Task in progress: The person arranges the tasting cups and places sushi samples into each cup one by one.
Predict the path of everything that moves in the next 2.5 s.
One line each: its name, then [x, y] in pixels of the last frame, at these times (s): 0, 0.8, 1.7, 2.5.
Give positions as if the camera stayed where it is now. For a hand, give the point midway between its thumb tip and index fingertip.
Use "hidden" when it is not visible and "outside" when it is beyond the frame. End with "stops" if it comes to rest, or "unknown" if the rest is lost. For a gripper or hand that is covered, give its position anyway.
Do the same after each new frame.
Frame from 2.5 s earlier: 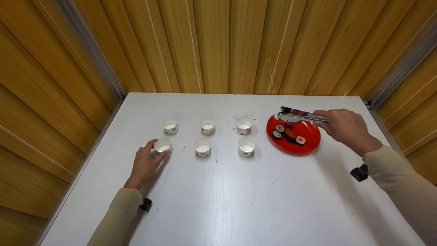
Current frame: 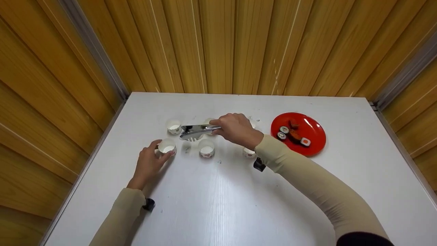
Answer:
metal tongs: [203, 129] [186, 135] [186, 136] [191, 133]
small black-wrapped sushi roll: [187, 132] [170, 139] [168, 148] [168, 148]
right hand: [217, 135] [198, 139] [197, 140] [203, 137]

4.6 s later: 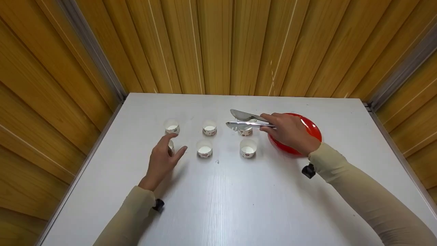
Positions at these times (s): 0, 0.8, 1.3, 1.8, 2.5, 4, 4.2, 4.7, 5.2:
metal tongs: [253, 122] [273, 125] [281, 128] [286, 131] [290, 133] [294, 137] stops
left hand: [186, 143] [198, 145] [202, 146] [205, 148] stops
right hand: [264, 127] [285, 134] [292, 136] [297, 138] [302, 142] [305, 145] stops

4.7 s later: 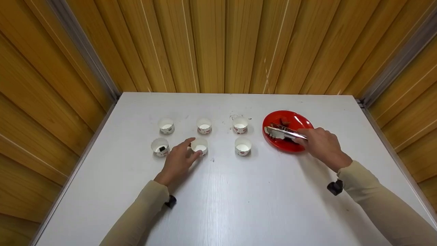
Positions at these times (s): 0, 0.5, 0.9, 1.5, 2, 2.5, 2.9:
metal tongs: [288, 134] [288, 134] [288, 134] [289, 129] [283, 124] [273, 122] [263, 121]
sushi roll with green center: [274, 132] [274, 132] [274, 132] [274, 127] [269, 122] [259, 120] [249, 118]
right hand: [300, 143] [301, 143] [300, 142] [300, 137] [296, 133] [286, 130] [276, 128]

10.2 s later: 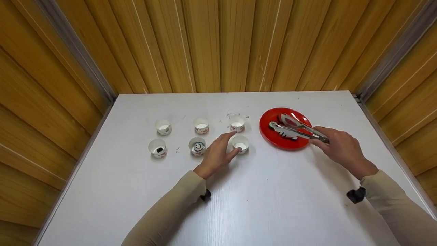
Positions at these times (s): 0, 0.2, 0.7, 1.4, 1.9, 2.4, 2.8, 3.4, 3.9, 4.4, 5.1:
metal tongs: [301, 131] [304, 131] [310, 134] [314, 135] [317, 136] [317, 136] [316, 136] [318, 136] [320, 133] [318, 129] [309, 124]
square sushi roll with orange center: [293, 136] [293, 136] [293, 136] [293, 136] [298, 133] [298, 133] [298, 133] [300, 131] [300, 128] [299, 124] [290, 118]
right hand: [315, 138] [316, 138] [322, 141] [325, 144] [330, 145] [331, 145] [330, 145] [332, 144] [333, 141] [333, 137] [324, 132]

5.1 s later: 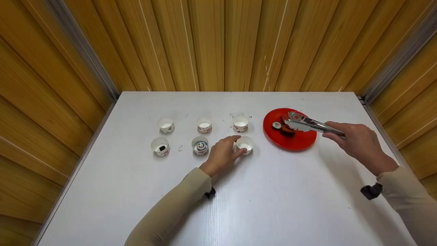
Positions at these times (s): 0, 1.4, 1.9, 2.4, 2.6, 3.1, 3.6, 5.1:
metal tongs: [313, 125] [280, 126] [269, 131] [265, 134] [265, 134] [265, 135] [267, 134] [276, 129]
square sushi roll with orange center: [294, 119] [262, 121] [251, 128] [248, 130] [248, 131] [244, 146] stops
right hand: [329, 134] [294, 133] [282, 136] [279, 140] [279, 140] [279, 141] [280, 141] [290, 136]

